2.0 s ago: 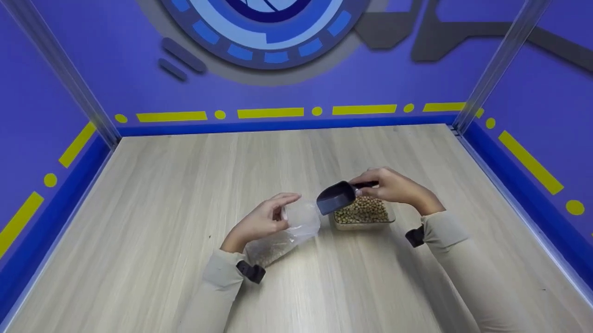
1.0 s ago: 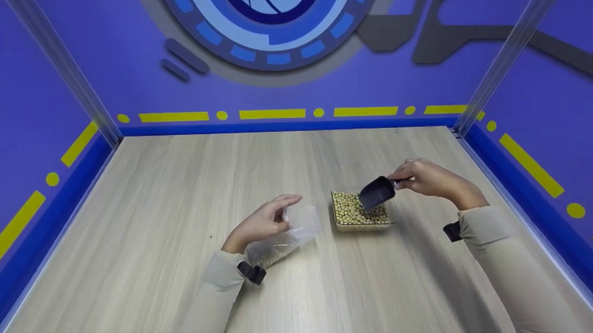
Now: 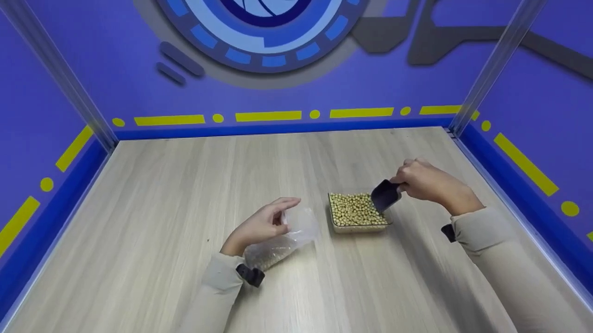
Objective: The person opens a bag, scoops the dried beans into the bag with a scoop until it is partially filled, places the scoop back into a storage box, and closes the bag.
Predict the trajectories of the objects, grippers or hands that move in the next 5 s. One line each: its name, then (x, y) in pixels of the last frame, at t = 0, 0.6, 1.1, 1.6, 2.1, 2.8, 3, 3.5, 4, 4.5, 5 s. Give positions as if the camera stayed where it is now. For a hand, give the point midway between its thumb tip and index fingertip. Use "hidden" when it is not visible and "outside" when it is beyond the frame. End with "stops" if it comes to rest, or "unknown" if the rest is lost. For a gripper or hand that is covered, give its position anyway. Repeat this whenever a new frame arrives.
black plastic scoop: (386, 195) (383, 197) (379, 201) (374, 203) (372, 203) (367, 206) (365, 207) (365, 207) stops
right hand: (400, 190) (396, 195) (388, 198) (385, 200) (384, 198) (374, 205) stops

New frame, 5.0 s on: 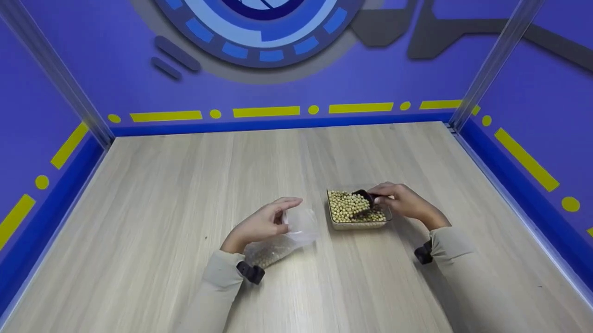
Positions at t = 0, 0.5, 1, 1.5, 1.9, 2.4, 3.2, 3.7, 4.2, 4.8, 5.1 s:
black plastic scoop: (359, 203) (358, 202) (357, 202) (356, 201) (357, 201) (356, 200) (357, 194) (353, 191) (344, 193) (331, 199) (325, 202)
right hand: (372, 200) (373, 199) (373, 198) (373, 197) (374, 198) (374, 198) (376, 194) (373, 191) (363, 192) (349, 196) (345, 198)

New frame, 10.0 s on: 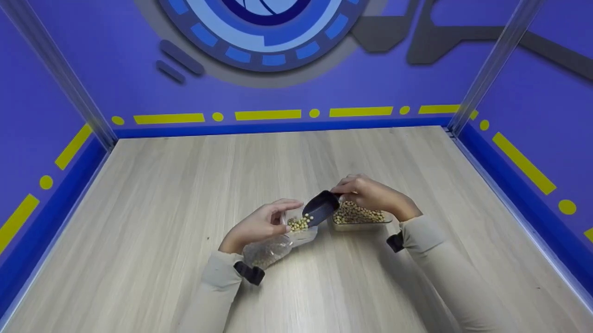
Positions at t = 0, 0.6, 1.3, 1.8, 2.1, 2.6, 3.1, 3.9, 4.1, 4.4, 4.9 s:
black plastic scoop: (322, 207) (327, 203) (355, 187) (374, 188) (379, 190) (382, 193) (381, 194) (375, 197) (373, 198) (371, 201) (368, 202)
right hand: (339, 199) (344, 196) (372, 183) (390, 184) (394, 185) (394, 188) (395, 189) (387, 195) (384, 195) stops

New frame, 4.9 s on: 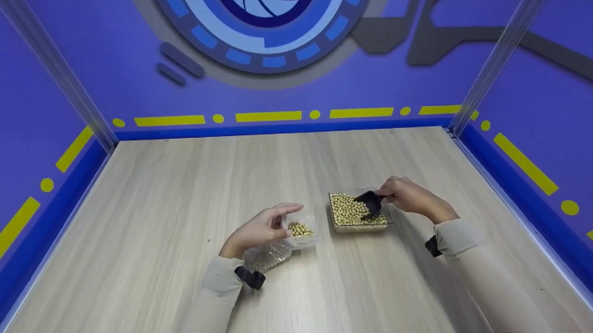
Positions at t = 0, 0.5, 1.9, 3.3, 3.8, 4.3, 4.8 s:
black plastic scoop: (369, 203) (364, 205) (359, 208) (354, 206) stops
right hand: (382, 199) (376, 203) (369, 207) (371, 204) stops

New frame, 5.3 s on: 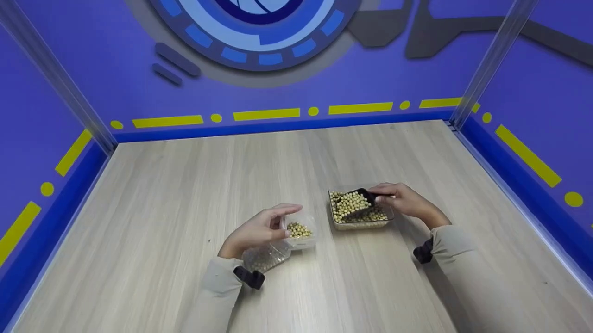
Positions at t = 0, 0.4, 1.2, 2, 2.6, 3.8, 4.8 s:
black plastic scoop: (354, 203) (355, 202) (356, 196) (341, 197) (330, 205) (318, 212) (317, 211)
right hand: (372, 198) (373, 199) (373, 195) (360, 196) (349, 200) (337, 207) (337, 204)

